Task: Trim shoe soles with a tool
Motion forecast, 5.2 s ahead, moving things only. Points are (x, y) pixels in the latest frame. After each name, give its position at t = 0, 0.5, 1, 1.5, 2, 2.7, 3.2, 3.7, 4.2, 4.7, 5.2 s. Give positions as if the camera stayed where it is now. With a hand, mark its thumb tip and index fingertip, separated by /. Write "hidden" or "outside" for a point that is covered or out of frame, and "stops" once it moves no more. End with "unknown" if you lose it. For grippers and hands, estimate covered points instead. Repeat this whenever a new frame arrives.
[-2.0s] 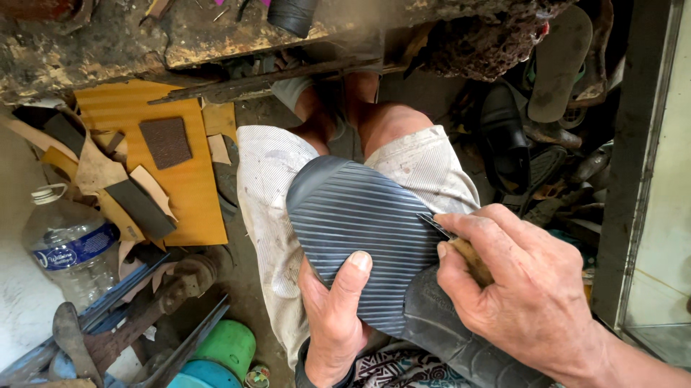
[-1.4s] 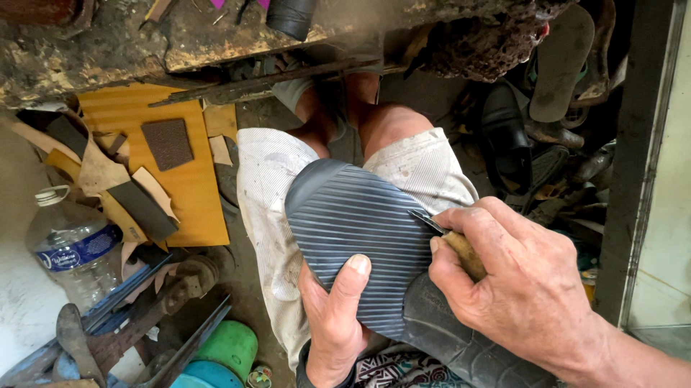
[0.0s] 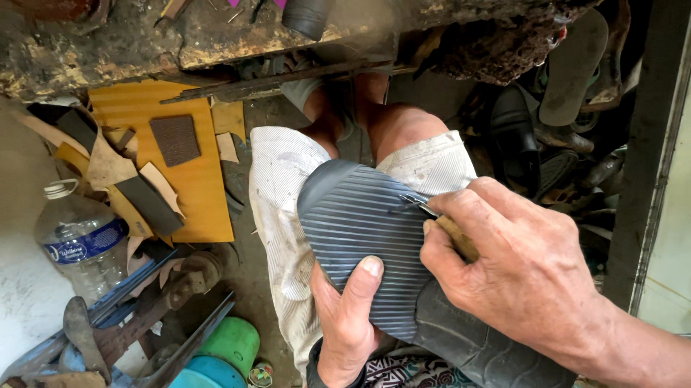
black shoe with ribbed sole: (417, 283) (429, 282) (393, 292) (405, 294) (387, 280) (409, 284) (405, 276) (401, 266) stops
wooden-handled trimming tool: (447, 225) (512, 221) (572, 218) (517, 264) (513, 246) (483, 262) (477, 256) (471, 240) (468, 226) (462, 211) (472, 226)
left hand: (373, 262)/(370, 221) (382, 267)/(373, 225) (358, 330)/(358, 216) (387, 286)/(300, 191) (337, 193)/(303, 124) (400, 196)/(386, 146) (393, 187)/(377, 134) (387, 180)/(369, 124) (386, 179)/(369, 123) (387, 181)/(369, 123) (390, 177)/(378, 125)
right hand: (441, 217)/(439, 203) (632, 159)/(607, 128) (569, 226)/(557, 203) (514, 278)/(515, 241) (500, 253)/(501, 220) (472, 262)/(465, 233) (461, 250)/(458, 226) (456, 229)/(456, 215) (453, 215)/(453, 206) (448, 200)/(449, 193) (458, 220)/(454, 190)

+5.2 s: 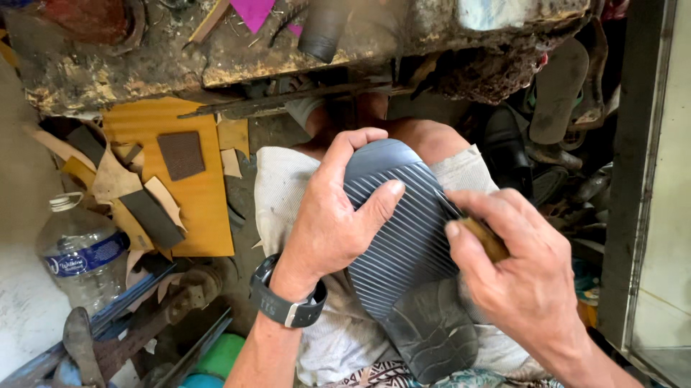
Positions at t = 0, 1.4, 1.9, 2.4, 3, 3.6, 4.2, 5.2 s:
black shoe with ribbed sole: (407, 261) (405, 252) (406, 251) (398, 252) (416, 278) (414, 313) stops
wooden-handled trimming tool: (470, 226) (461, 210) (457, 202) (483, 214) (509, 226) (490, 269) (522, 269) (477, 252)
left hand: (397, 181)/(385, 136) (391, 175)/(375, 127) (389, 172)/(374, 125) (392, 186)/(372, 140) (407, 193)/(393, 147) (471, 278)/(482, 246) (368, 217)/(366, 208) (453, 253)/(451, 228)
right hand: (457, 222)/(453, 194) (448, 204)/(448, 195) (447, 196)/(447, 187) (618, 113)/(592, 135) (515, 232)/(507, 219) (463, 286)/(489, 243) (478, 279)/(511, 233) (475, 262)/(467, 228)

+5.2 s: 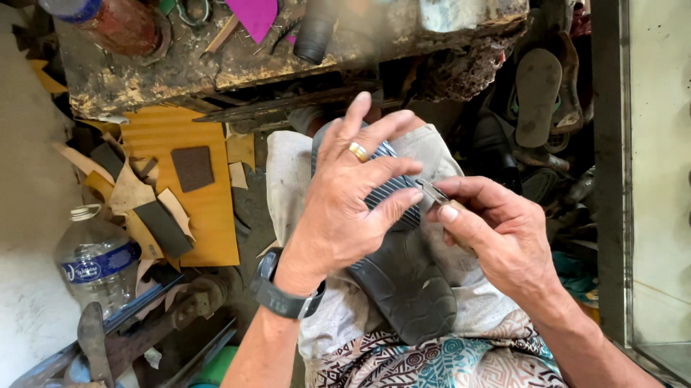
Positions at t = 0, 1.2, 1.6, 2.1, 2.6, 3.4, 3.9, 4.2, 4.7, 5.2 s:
black shoe with ribbed sole: (391, 235) (409, 219) (394, 236) (393, 225) (389, 220) (389, 200) stops
wooden-handled trimming tool: (446, 205) (470, 222) (456, 236) (460, 197) (449, 192) (442, 176) (439, 170) (437, 164) (435, 161) (433, 159)
left hand: (419, 193)/(416, 172) (401, 164)/(379, 113) (390, 174)/(368, 141) (395, 162)/(377, 139) (393, 160)/(376, 138) (389, 149)/(373, 128) stops
right hand: (444, 211)/(438, 186) (454, 230)/(461, 197) (442, 245)/(444, 211) (451, 205)/(446, 178) (438, 196)/(432, 172) (432, 174)/(433, 163) (429, 168)/(432, 160) (427, 162)/(430, 156) (426, 160)/(431, 153) (424, 158)/(432, 149)

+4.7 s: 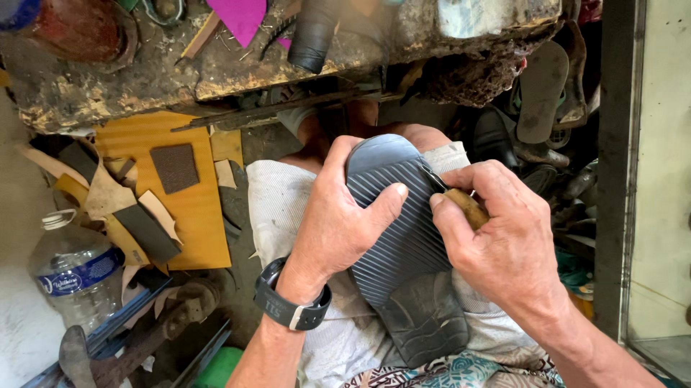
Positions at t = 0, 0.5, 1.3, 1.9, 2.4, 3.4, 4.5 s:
wooden-handled trimming tool: (455, 198) (452, 194) (458, 191) (453, 176) (450, 167) (441, 152) (434, 139)
right hand: (445, 196)/(450, 188) (442, 193)/(451, 183) (445, 190)/(438, 162) (442, 173)/(438, 161) (438, 167)/(446, 159) (432, 155)/(432, 148) (428, 145)/(418, 130)

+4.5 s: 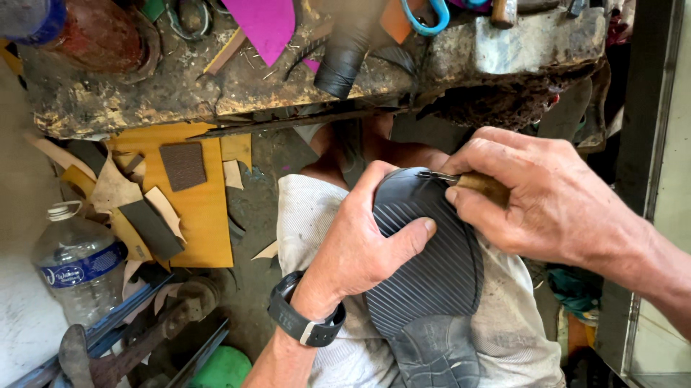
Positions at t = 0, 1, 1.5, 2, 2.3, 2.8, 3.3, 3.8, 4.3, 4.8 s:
black shoe with ribbed sole: (425, 289) (419, 292) (445, 332) outside outside outside (426, 366) (427, 350) stops
wooden-handled trimming tool: (466, 182) (456, 169) (537, 199) (570, 340) (558, 339) (571, 350) (577, 326) (579, 316) (578, 308) (576, 298)
left hand: (430, 224)/(412, 184) (426, 225)/(409, 191) (491, 262)/(477, 197) (534, 381)/(517, 306) (516, 364)/(507, 298) outside/(492, 354) outside/(497, 318) outside/(497, 307) outside/(497, 302) outside/(496, 299)
right hand: (460, 189)/(450, 171) (453, 179)/(437, 171) (520, 221)/(493, 194) (551, 346)/(544, 312) (536, 339)/(530, 306) (550, 352)/(540, 319) (556, 328)/(542, 299) (558, 316)/(554, 292) (559, 310)/(553, 286) (561, 304)/(554, 283)

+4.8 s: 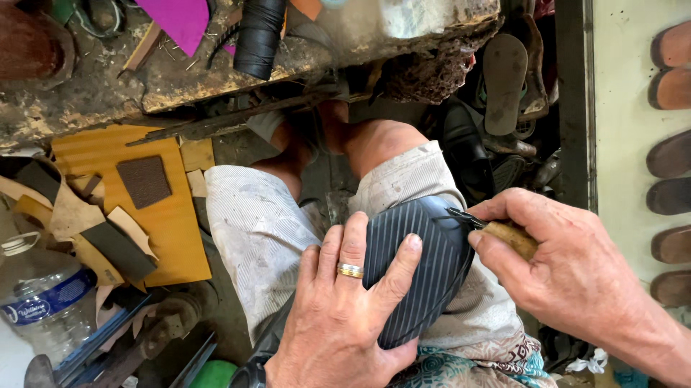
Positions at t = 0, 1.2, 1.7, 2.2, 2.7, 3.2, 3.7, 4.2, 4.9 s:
black shoe with ribbed sole: (363, 297) (364, 298) (366, 301) (367, 304) (354, 311) (352, 269) (350, 280) (379, 276) (363, 262)
wooden-handled trimming tool: (494, 231) (487, 219) (484, 214) (477, 209) (511, 228) (537, 290) (529, 332) (515, 358) (491, 320)
left hand: (413, 336)/(415, 239) (415, 348)/(416, 238) (415, 354)/(417, 241) (412, 355)/(414, 247) (401, 369)/(434, 252) (385, 337)/(455, 290) (400, 361)/(417, 315) (438, 332)/(418, 279) (424, 304)/(403, 266)
right hand: (482, 238)/(476, 222) (477, 228)/(471, 208) (473, 226)/(463, 205) (470, 224)/(453, 205) (502, 247)/(476, 217) (516, 297)/(507, 266) (511, 340)/(498, 301) (499, 359)/(498, 321) (478, 318)/(476, 290)

